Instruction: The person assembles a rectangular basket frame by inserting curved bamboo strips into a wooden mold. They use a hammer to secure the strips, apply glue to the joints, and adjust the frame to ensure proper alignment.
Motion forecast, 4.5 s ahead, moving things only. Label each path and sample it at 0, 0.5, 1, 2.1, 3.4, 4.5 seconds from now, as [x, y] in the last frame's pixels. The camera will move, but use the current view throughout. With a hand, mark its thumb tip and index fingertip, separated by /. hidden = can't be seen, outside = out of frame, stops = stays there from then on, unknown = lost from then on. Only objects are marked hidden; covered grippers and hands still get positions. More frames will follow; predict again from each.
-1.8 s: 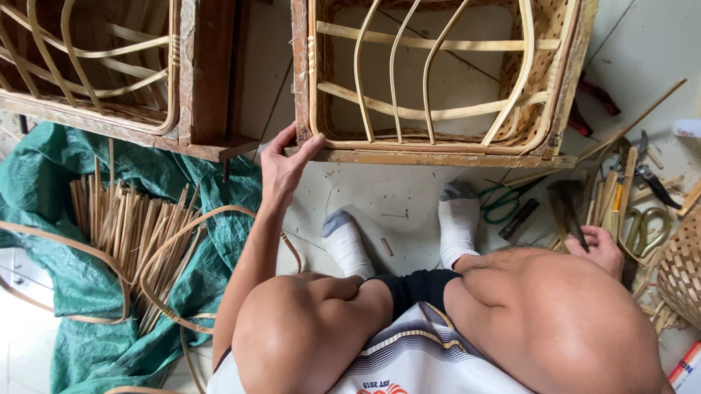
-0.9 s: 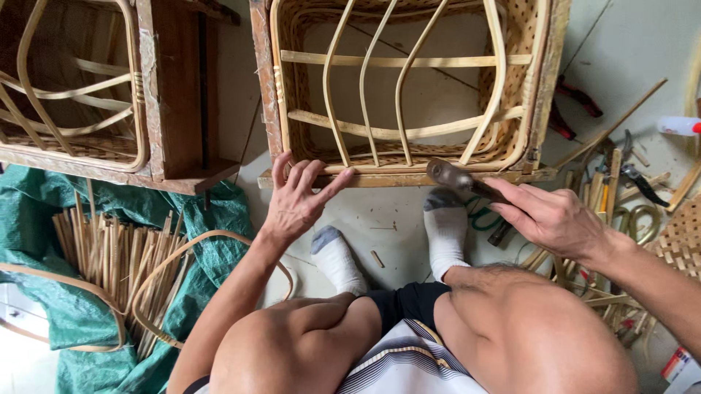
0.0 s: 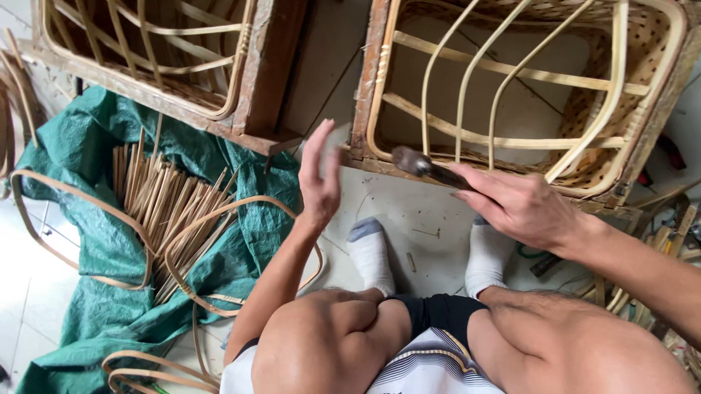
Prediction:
ball-peen hammer with dark handle: [469, 185] [457, 110] [654, 218] [587, 198] [641, 49] [553, 186]
left hand: [339, 150]/[329, 123] [363, 166]/[347, 139] [428, 183]/[417, 154] [420, 189]/[412, 159] [330, 113]/[352, 112] [400, 181]/[390, 146]
right hand: [463, 200]/[451, 165] [457, 127]/[449, 97] [628, 179]/[601, 187] [562, 172]/[546, 165] [618, 29]/[614, 28] [558, 197]/[559, 166]

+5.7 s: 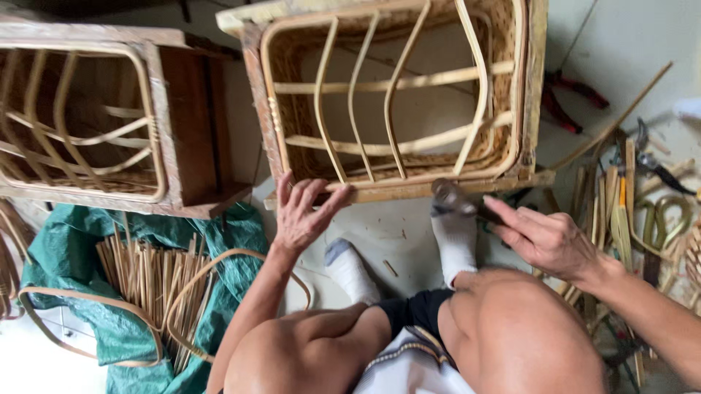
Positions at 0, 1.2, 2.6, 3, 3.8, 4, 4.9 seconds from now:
ball-peen hammer with dark handle: [502, 221] [589, 220] [559, 204] stops
small white glue bottle with red cap: [689, 108] [689, 108] outside [378, 26] [338, 19] [336, 18] outside
left hand: [336, 201]/[346, 186] [348, 202]/[323, 166] [362, 218]/[339, 190] [306, 167]/[258, 145] stops
right hand: [501, 232]/[490, 199] [562, 216]/[582, 198] outside [389, 53]/[387, 11] [353, 27]/[346, 4] [352, 20]/[347, 1] [425, 5]/outside

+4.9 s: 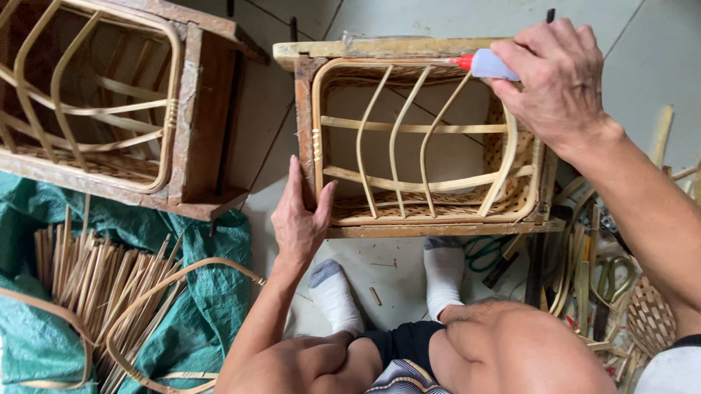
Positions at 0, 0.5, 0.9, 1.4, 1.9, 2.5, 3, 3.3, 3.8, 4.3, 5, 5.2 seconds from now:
small white glue bottle with red cap: [487, 65] [500, 72] [525, 76] [560, 80] [583, 124] [549, 162] [543, 191] [545, 224] [533, 229] [540, 259] [535, 237] [538, 244]
left hand: [332, 185]/[292, 155] [333, 187]/[293, 154] [333, 186]/[295, 153] [332, 188]/[295, 154] [330, 187]/[293, 155] [327, 188]/[290, 156] [326, 188]/[289, 156] [327, 188]/[289, 157] [327, 190]/[288, 159] [329, 187]/[299, 156] [327, 217]/[313, 182] [324, 218]/[312, 183]
right hand: [489, 82]/[498, 56] [510, 83]/[517, 63] [534, 85]/[546, 72] [568, 89]/[577, 73] [580, 142]/[582, 139] [561, 160]/[549, 170] [557, 189]/[543, 197] [554, 221]/[542, 225] [543, 228]/[535, 238] [537, 268]/[541, 257] [543, 249]/[550, 228] [539, 253]/[548, 232]

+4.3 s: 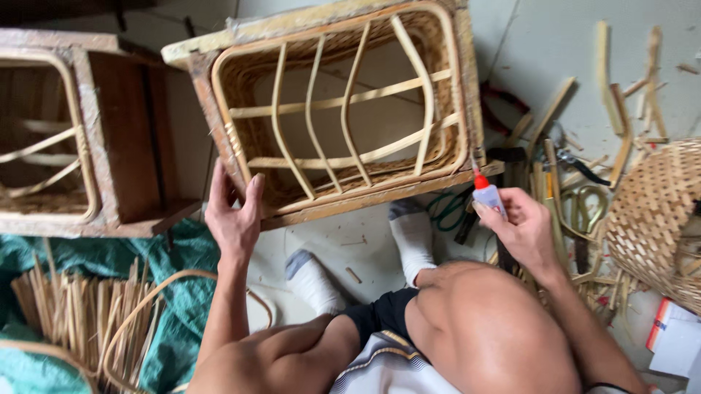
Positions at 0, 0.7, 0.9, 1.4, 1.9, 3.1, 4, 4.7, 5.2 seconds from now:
small white glue bottle with red cap: [487, 197] [474, 176] [476, 183] [438, 182] [409, 185] [349, 203] [307, 218] [284, 221] [257, 187]
left hand: [257, 180]/[220, 158] [263, 210]/[247, 179] [263, 211]/[247, 180] [261, 211]/[243, 178] [256, 212]/[237, 180] [245, 213]/[229, 192] stops
right hand: [479, 207]/[484, 196] [481, 187]/[480, 164] [476, 192]/[478, 169] [449, 194]/[441, 168] [420, 195]/[411, 172] [363, 216]/[349, 195] [320, 227]/[307, 209] [301, 231]/[284, 213] [273, 190]/[251, 171]

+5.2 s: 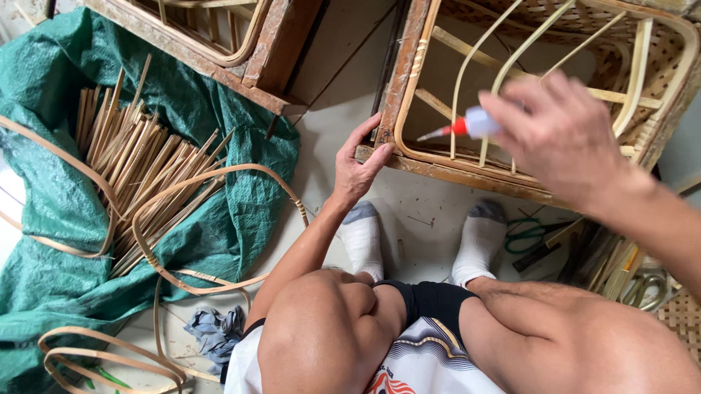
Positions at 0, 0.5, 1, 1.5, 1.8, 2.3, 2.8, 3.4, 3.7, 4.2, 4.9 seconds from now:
small white glue bottle with red cap: [475, 123] [438, 80] [458, 37] [453, 29] outside outside outside outside outside outside [640, 21]
right hand: [487, 133]/[490, 104] [454, 77]/[435, 66] [484, 24]/[471, 24] [521, 343]/[494, 307] [525, 344]/[500, 300] [528, 341]/[503, 301] [529, 330]/[508, 297] [529, 296]/[523, 274] [557, 103]/[565, 87] [595, 9]/[608, 3] [649, 37]/[665, 23]

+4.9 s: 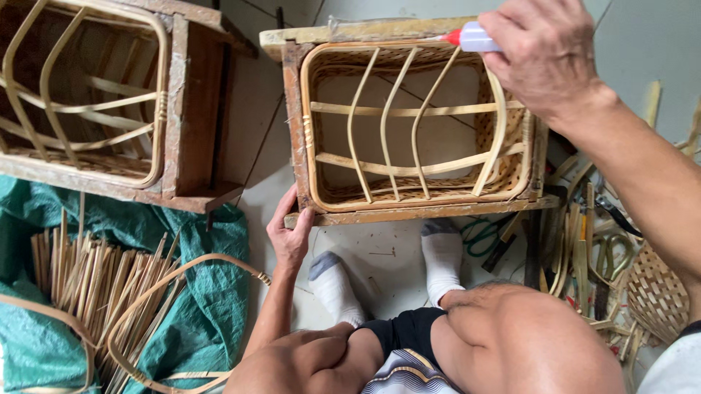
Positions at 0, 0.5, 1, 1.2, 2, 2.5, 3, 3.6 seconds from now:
small white glue bottle with red cap: [475, 37] [502, 37] [577, 42] [600, 73] [552, 158] [541, 202] [591, 186] [606, 89]
left hand: [310, 208]/[299, 185] [307, 208]/[296, 185] [305, 206]/[293, 184] [306, 206]/[296, 185] [303, 205]/[297, 188] [301, 204]/[296, 188] [283, 175]/[292, 169] outside/[302, 30]
right hand: [490, 47]/[495, 35] [517, 43]/[527, 32] [579, 62]/[595, 43] [582, 93]/[591, 79] [562, 155]/[545, 169] [551, 199]/[535, 209] [585, 196]/[584, 192] [590, 102]/[626, 91]

